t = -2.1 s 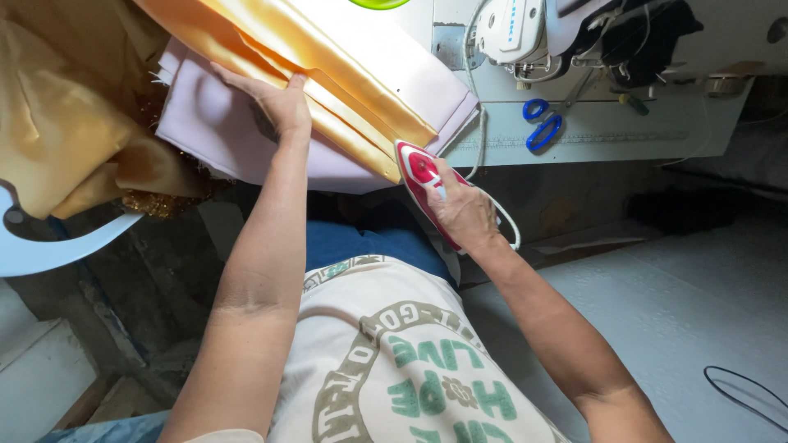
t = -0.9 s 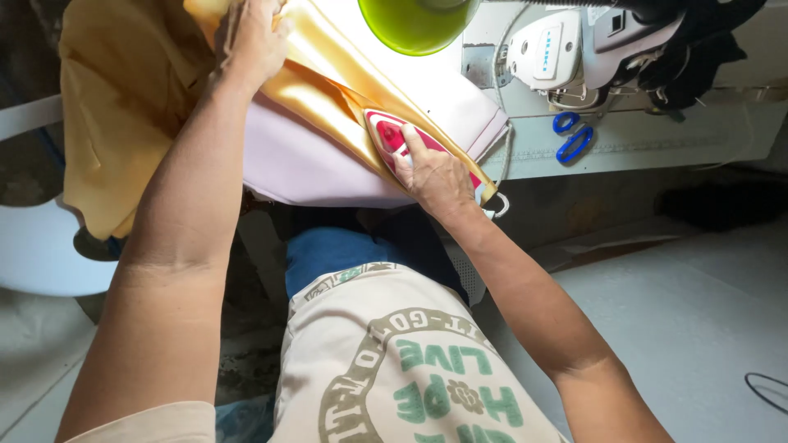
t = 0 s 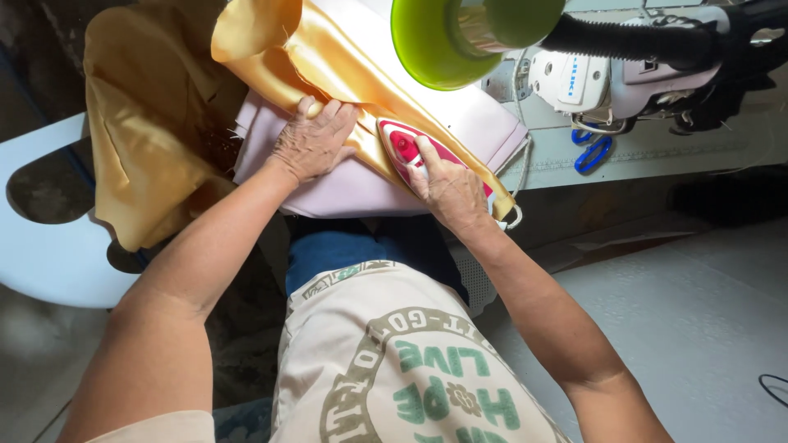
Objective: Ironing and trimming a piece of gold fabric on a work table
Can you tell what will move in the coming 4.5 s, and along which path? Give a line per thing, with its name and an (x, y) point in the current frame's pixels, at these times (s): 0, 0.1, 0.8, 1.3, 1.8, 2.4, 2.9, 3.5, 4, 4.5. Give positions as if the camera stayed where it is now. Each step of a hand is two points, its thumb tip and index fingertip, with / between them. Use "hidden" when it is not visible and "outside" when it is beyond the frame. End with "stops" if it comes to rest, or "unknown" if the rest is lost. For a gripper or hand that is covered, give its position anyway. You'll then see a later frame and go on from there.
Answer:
red and white clothes iron: (430, 164) (423, 158) (400, 137) (381, 120) (404, 148) (437, 170) (448, 193) (427, 175) (405, 157) (416, 164)
gold satin fabric sleeve: (348, 96) (345, 94) (344, 89) (330, 73) (335, 89) (367, 101) (367, 109) (363, 144) (340, 119) (351, 124)
left hand: (358, 146)/(356, 111) (360, 150)/(357, 111) (342, 130)/(336, 85) (320, 103)/(320, 72) (307, 96)/(318, 77) (375, 110)/(320, 72) (387, 163)/(365, 158) (327, 105)/(295, 95) (321, 83)/(308, 97) (335, 126)/(310, 82)
right hand: (410, 169)/(416, 137) (401, 165)/(407, 131) (378, 144)/(388, 109) (351, 123)/(365, 90) (386, 153)/(396, 119) (416, 174)/(431, 142) (433, 185)/(439, 155) (403, 177)/(412, 146) (381, 163)/(387, 137) (394, 171)/(402, 138)

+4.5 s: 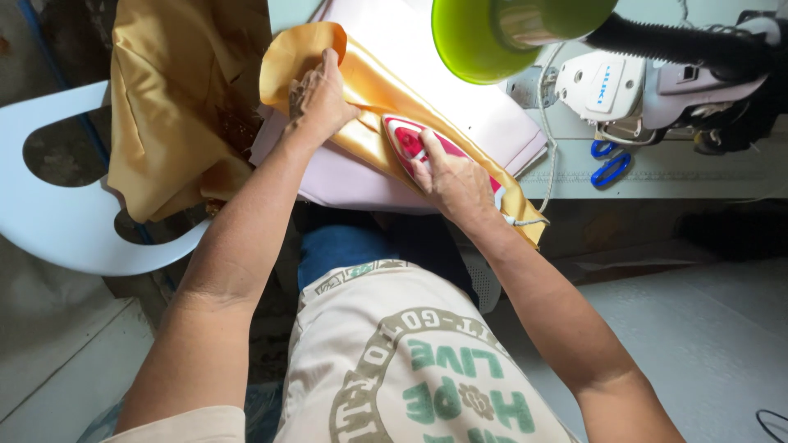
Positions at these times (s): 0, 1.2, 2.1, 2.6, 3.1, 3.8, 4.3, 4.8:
red and white clothes iron: (436, 160) (394, 129) (376, 116) (347, 100) (410, 148) (378, 124) (373, 116) (368, 122)
gold satin fabric sleeve: (376, 113) (357, 102) (345, 98) (328, 106) (365, 109) (353, 98) (357, 109) (357, 114)
left hand: (357, 115)/(338, 69) (318, 84)/(307, 59) (324, 88)/(240, 63) (247, 166)/(187, 165) (363, 134)/(341, 80) (323, 81)/(308, 86) (319, 90)/(300, 91) (285, 95)/(274, 114)
right hand: (413, 164)/(425, 133) (368, 136)/(377, 100) (353, 120)/(360, 86) (322, 98)/(326, 67) (389, 148)/(400, 115) (355, 127)/(366, 97) (355, 111)/(362, 85) (348, 129)/(345, 95)

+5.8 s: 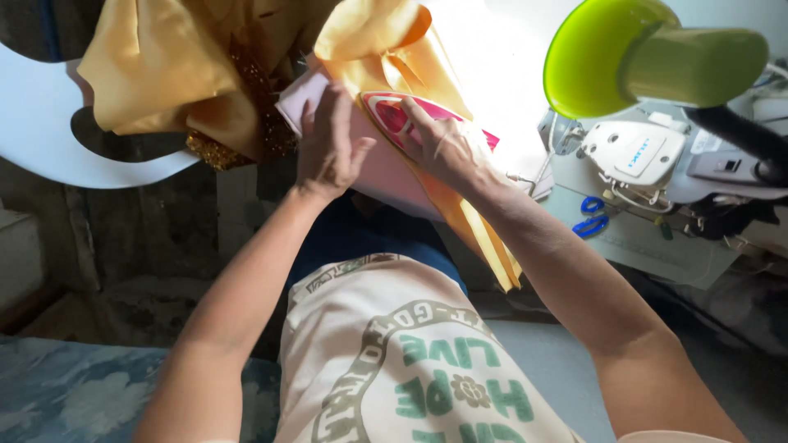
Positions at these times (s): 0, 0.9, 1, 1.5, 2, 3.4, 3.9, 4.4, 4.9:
red and white clothes iron: (426, 129) (460, 156) (456, 147) (446, 115) (433, 96) (441, 122) (438, 107) (472, 196) (516, 220)
gold satin fabric sleeve: (416, 111) (419, 94) (418, 92) (416, 84) (409, 81) (413, 79) (418, 88) (430, 118) (448, 146)
left hand: (374, 137)/(347, 91) (401, 64)/(389, 64) (396, 62)/(388, 65) (373, 46)/(379, 61) (378, 56)/(369, 37) (397, 105)/(395, 49) (403, 90)/(388, 33) (411, 120)/(404, 52) (453, 204)/(467, 192)
right hand: (404, 139)/(402, 100) (440, 150)/(457, 118) (435, 141)/(453, 111) (420, 114)/(436, 91) (412, 83)/(431, 59) (418, 115)/(437, 91) (414, 91)/(435, 74) (457, 187)/(477, 164) (517, 210)/(526, 186)

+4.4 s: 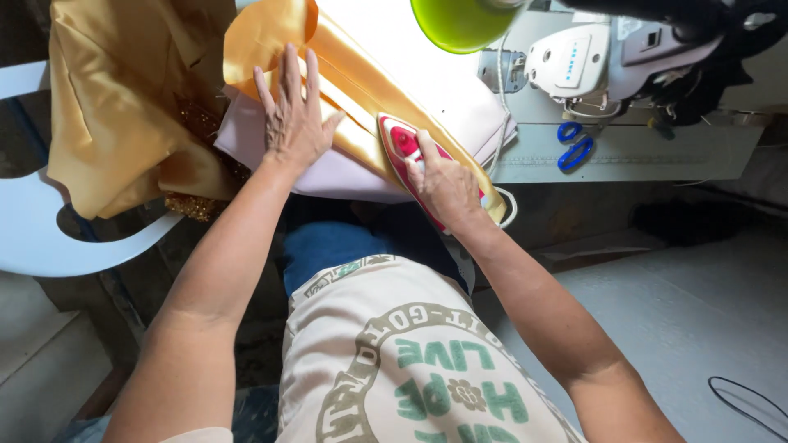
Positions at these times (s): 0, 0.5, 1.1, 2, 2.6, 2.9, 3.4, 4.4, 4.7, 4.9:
red and white clothes iron: (427, 166) (470, 175) (407, 165) (332, 83) (327, 98) (328, 85) (348, 100) (361, 135) (329, 122) (318, 105)
gold satin fabric sleeve: (353, 105) (382, 126) (351, 110) (324, 103) (324, 103) (324, 103) (324, 103) (342, 115) (331, 125) (331, 125)
left hand: (345, 113)/(308, 50) (416, 180)/(425, 163) (341, 125)/(343, 99) (264, 62)/(213, 43) (211, 146)/(162, 130) (201, 128)/(153, 109) (211, 127)/(171, 106) (294, 115)/(242, 89) (228, 150)/(189, 140) (225, 188)/(202, 183)
right hand: (408, 162)/(422, 133) (464, 165)/(470, 138) (403, 167)/(407, 132) (294, 77)/(308, 42) (294, 89)/(306, 58) (292, 65)/(309, 36) (329, 87)/(344, 59) (335, 135)/(340, 101) (308, 133)/(304, 99) (297, 121)/(294, 87)

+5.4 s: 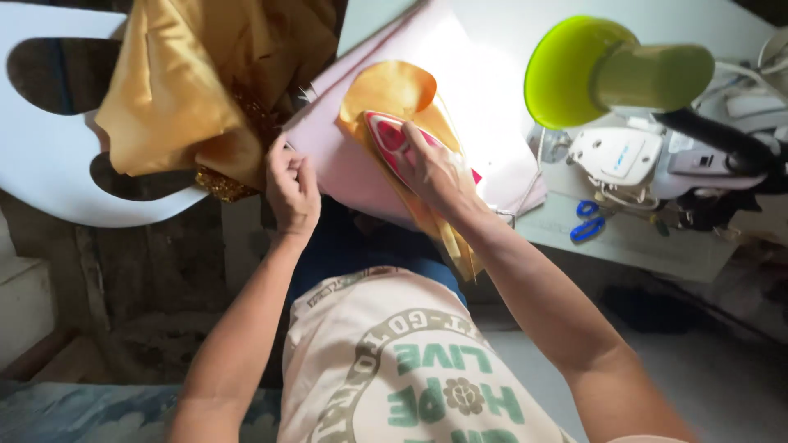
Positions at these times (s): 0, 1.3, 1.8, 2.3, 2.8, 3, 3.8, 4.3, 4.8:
red and white clothes iron: (416, 155) (448, 168) (433, 141) (433, 148) (451, 205) (442, 173) (475, 225) (499, 190) (516, 222)
gold satin fabric sleeve: (415, 155) (433, 135) (422, 139) (416, 144) (415, 112) (412, 108) (409, 93) (406, 101) (443, 62)
left hand: (308, 157)/(288, 136) (400, 104)/(403, 76) (359, 140)/(341, 130) (378, 129)/(359, 132) (356, 58)/(345, 65) (355, 59)/(347, 66) outside outside (379, 22)/outside
right hand: (394, 156)/(400, 127) (422, 166)/(438, 139) (410, 131)/(427, 107) (412, 131)/(427, 110) (439, 196)/(456, 171) (422, 166)/(440, 145) (477, 225)/(491, 203) (503, 174)/(516, 160) (529, 212)/(534, 197)

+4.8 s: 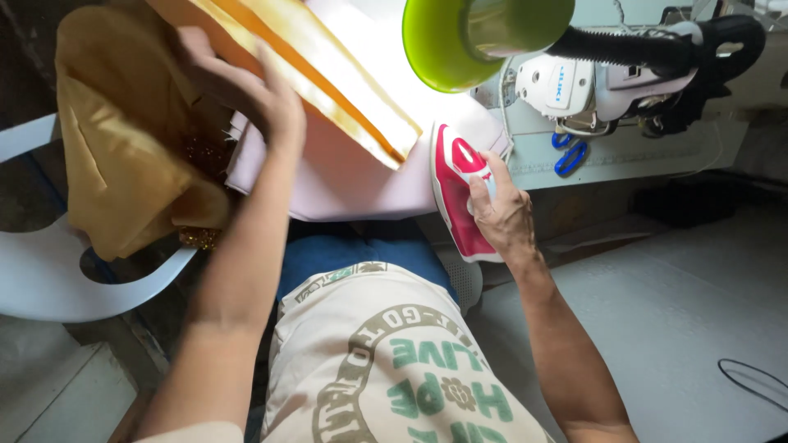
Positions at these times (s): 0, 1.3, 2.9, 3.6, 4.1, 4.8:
red and white clothes iron: (469, 191) (425, 135) (431, 146) (373, 105) (389, 123) (418, 134)
gold satin fabric sleeve: (315, 68) (309, 63) (307, 50) (280, 45) (284, 51) (312, 64)
left hand: (250, 44)/(186, 38) (350, 117)/(348, 90) (353, 79)/(304, 34) (262, 29)/(198, 34) (252, 31)/(195, 36) (308, 108)/(265, 113)
right hand: (476, 178)/(481, 157) (407, 141)/(412, 109) (410, 148)/(417, 114) (348, 106)/(355, 60) (367, 121)/(375, 90) (397, 139)/(405, 109)

